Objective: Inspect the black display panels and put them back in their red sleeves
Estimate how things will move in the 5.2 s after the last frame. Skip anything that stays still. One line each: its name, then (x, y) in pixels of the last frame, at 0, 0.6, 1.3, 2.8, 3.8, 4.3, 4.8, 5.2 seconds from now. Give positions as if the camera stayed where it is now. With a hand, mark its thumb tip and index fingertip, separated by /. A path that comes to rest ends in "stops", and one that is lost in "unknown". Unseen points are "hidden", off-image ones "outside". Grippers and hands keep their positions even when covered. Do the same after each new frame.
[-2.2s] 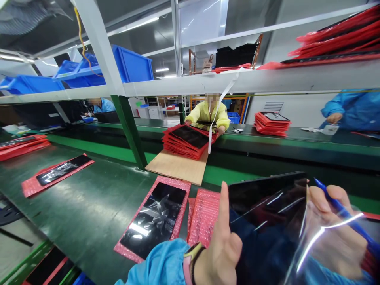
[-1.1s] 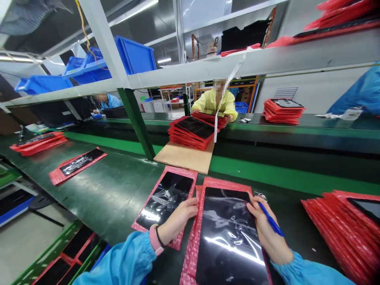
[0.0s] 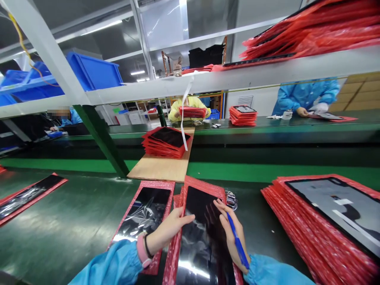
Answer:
blue pen: (237, 241) (247, 199) (256, 232) (287, 229) (245, 175) (242, 184) (239, 193) (236, 202)
black display panel: (203, 237) (147, 231) (139, 227) (132, 212) stops
red bubble sleeve: (203, 233) (148, 230) (141, 227) (134, 209) stops
black display panel: hidden (205, 235) (205, 235) (202, 213) (200, 160) (218, 176) (230, 172) (194, 165)
left hand: (197, 215)/(197, 216) (143, 205)/(145, 196) (140, 201)/(139, 193) (188, 197)/(186, 185) (187, 177)/(192, 173) (216, 221)/(233, 220) (180, 163)/(179, 168) (152, 164)/(153, 161)
right hand: (221, 214)/(216, 206) (232, 188)/(229, 185) (238, 207)/(225, 206) (256, 199)/(244, 193) (229, 166)/(220, 156) unknown

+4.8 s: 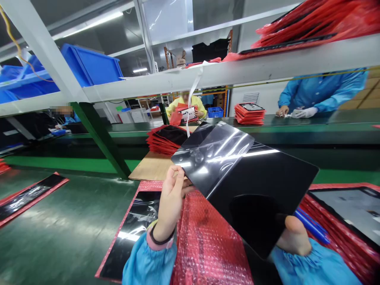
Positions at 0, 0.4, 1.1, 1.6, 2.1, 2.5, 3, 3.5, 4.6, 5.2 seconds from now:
blue pen: (261, 211) (258, 223) (294, 228) (288, 221) (248, 212) (252, 217) (276, 240) (322, 229) (295, 195) (291, 190)
black display panel: (246, 182) (201, 171) (190, 188) (209, 200) (206, 206) (205, 199) (212, 201) (239, 210) (236, 223) (233, 225)
left hand: (186, 169)/(185, 174) (154, 169)/(155, 166) (147, 163)/(147, 165) (160, 168)/(162, 171) (171, 179)/(172, 172) (177, 186)/(176, 179) (184, 192)/(182, 185) (202, 210)/(155, 184) (189, 205)/(197, 172) (186, 177)/(191, 161)

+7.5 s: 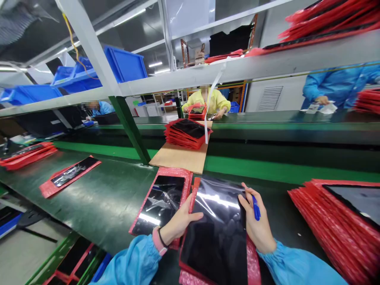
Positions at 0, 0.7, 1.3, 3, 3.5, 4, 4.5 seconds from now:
blue pen: (255, 207) (262, 193) (262, 238) (311, 196) (330, 208) (322, 201) (262, 195)
black display panel: (217, 230) (159, 207) (161, 200) stops
red bubble sleeve: (218, 232) (161, 210) (163, 201) stops
black display panel: hidden (222, 223) (222, 223) (240, 182) (261, 174) (234, 164) (210, 151)
left hand: (204, 215)/(200, 192) (155, 197)/(158, 186) (202, 221)/(203, 208) (232, 206)/(254, 201) (216, 163)/(215, 167) (187, 156)/(187, 155) (177, 166)/(179, 165)
right hand: (240, 195)/(245, 191) (250, 183)/(250, 181) (233, 225)/(241, 236) (296, 181)/(250, 185) (307, 192)/(264, 171) (279, 171)/(264, 160) (240, 183)/(263, 156)

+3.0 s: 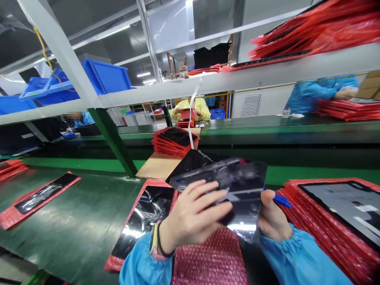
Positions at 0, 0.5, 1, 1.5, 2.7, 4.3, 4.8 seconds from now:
blue pen: (281, 200) (298, 210) (293, 203) (242, 202) (309, 228) (275, 227) (305, 201)
black display panel: (223, 190) (240, 180) (216, 172) (193, 160) (196, 187) (218, 200) (238, 202)
left hand: (215, 216)/(234, 209) (197, 173)/(197, 177) (169, 167)/(170, 166) (156, 180)/(159, 178) (152, 165)/(152, 167) (189, 184)/(197, 182) (210, 204)/(187, 171)
right hand: (267, 186)/(231, 192) (278, 196)/(244, 177) (255, 176)/(244, 166) (221, 191)/(242, 162) (250, 196)/(240, 210) (246, 206)/(240, 196) (271, 185)/(292, 189)

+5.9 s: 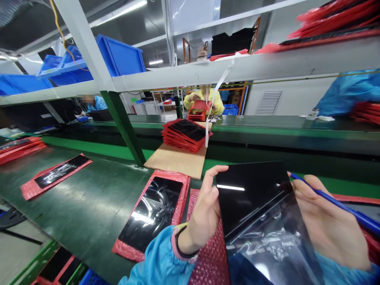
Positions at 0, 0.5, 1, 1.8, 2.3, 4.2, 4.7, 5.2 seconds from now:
blue pen: (335, 203) (329, 202) (329, 204) (252, 239) (238, 245) hidden outside outside
black display panel: (264, 226) (259, 227) (262, 227) (214, 251) (216, 252) (154, 208) stops
red bubble sleeve: (208, 253) (208, 253) (208, 253) (208, 253) (222, 262) (157, 210) stops
left hand: (219, 185)/(226, 168) (213, 174)/(217, 159) (213, 175)/(220, 160) (192, 234)/(187, 214) (204, 227)/(202, 216) outside outside outside
right hand: (301, 187)/(317, 193) (299, 191)/(317, 186) (282, 186)/(294, 175) (234, 222)/(238, 213) (231, 230)/(233, 217) outside outside outside

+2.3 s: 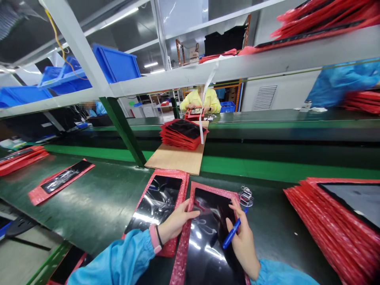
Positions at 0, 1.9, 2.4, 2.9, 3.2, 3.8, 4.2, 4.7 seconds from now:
blue pen: (235, 230) outside outside outside outside (269, 256) (262, 200) (257, 186)
black display panel: (214, 236) (156, 202) stops
red bubble sleeve: (213, 234) (158, 203) stops
display panel with taped silver back: (355, 204) outside outside outside (265, 270) (232, 243) (229, 240) (229, 240)
stack of panels with red sleeves: (349, 210) outside outside outside outside (241, 251) (239, 246) (239, 246)
left hand: (202, 215)/(201, 207) outside outside (358, 242)/(357, 236) (235, 262)/(232, 239) (214, 248)/(213, 232) (196, 221)/(192, 212) (206, 213)/(197, 210)
right hand: (227, 217)/(229, 205) outside outside outside (306, 281)/(308, 269) (255, 247)/(258, 236) (250, 196)/(257, 197) (249, 178)/(248, 175)

